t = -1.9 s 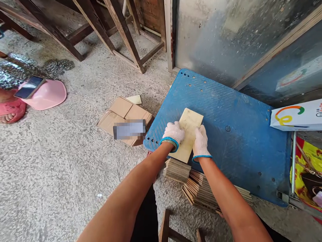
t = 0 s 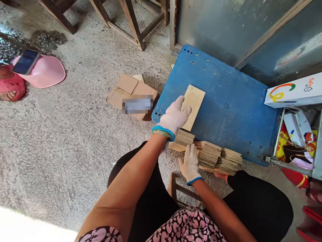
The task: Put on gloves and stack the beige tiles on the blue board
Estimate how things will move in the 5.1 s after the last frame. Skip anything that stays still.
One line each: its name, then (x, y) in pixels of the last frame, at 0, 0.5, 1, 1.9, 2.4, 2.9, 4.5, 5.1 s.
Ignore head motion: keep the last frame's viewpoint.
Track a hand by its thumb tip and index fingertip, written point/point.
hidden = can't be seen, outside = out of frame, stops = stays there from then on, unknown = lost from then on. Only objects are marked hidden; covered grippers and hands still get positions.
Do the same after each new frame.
beige rectangular tile: (178, 147) (178, 147) (176, 154) (188, 117) (191, 111) (187, 111) (190, 106) (190, 106)
left hand: (189, 107)/(183, 98) (197, 111)/(192, 100) (190, 112)/(188, 102) unknown
right hand: (182, 158)/(189, 145) (181, 160)/(187, 148) (181, 158)/(178, 155) (197, 114)/(194, 112) (195, 110)/(195, 105) (199, 107)/(206, 104) (180, 150)/(184, 144) (186, 150)/(193, 143)

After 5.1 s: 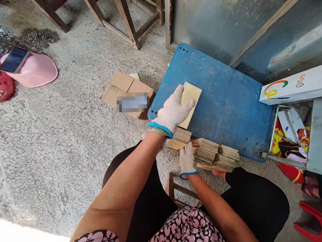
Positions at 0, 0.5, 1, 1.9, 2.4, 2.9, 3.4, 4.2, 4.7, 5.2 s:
beige rectangular tile: (176, 145) (176, 146) (174, 152) (203, 124) (203, 111) (187, 103) (173, 106) (159, 106) hidden hidden
beige rectangular tile: hidden hidden hidden hidden hidden (171, 143) (171, 143) (171, 143) (180, 143) (180, 143)
left hand: (195, 100)/(185, 89) (195, 101)/(187, 91) (202, 111)/(193, 99) (199, 113)/(201, 120) (204, 118)/(203, 122) (228, 129)/(224, 125) (226, 118)/(220, 117) (192, 90)/(198, 92) (169, 71)/(176, 71) (172, 73)/(177, 71)
right hand: (182, 148)/(190, 141) (182, 151)/(187, 145) (173, 153)/(169, 151) (227, 102)/(225, 104) unknown

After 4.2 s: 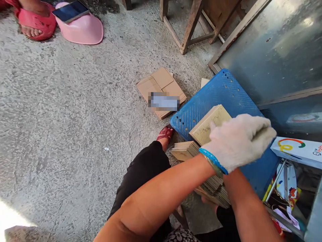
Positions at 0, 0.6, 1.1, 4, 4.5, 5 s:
beige rectangular tile: (182, 155) (192, 160) (192, 160) (213, 127) (213, 127) (222, 128)
left hand: (270, 135)/(265, 135) (252, 107)/(251, 107) (250, 108)/(250, 107) (206, 117)/(202, 117) (204, 125)/(202, 124) (233, 123)/(225, 108)

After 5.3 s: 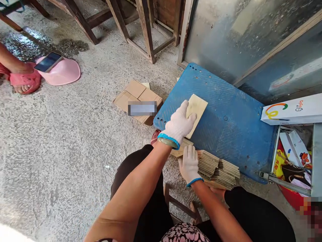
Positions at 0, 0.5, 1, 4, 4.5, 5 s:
beige rectangular tile: (178, 152) (178, 152) (175, 154) (193, 112) stops
left hand: (196, 112)/(190, 101) (190, 99)/(183, 90) (190, 102)/(185, 94) (185, 116)/(182, 111) (192, 114)/(184, 101) (190, 111)/(187, 106)
right hand: (181, 159)/(185, 147) (179, 163)/(183, 151) (181, 155)/(178, 155) unknown

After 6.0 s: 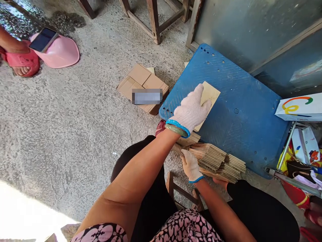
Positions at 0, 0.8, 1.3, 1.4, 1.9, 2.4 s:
beige rectangular tile: (179, 151) (218, 120) (208, 113) (201, 111) (189, 104) (192, 103)
left hand: (208, 102)/(200, 87) (217, 142)/(207, 107) (216, 129)/(201, 101) (211, 124)/(196, 98) (205, 116)/(192, 95) (210, 113)/(198, 94)
right hand: (183, 156)/(181, 150) (240, 111)/(234, 111) (246, 119)/(241, 118) (239, 135)/(234, 131) (235, 152)/(230, 146) (234, 152)/(229, 146)

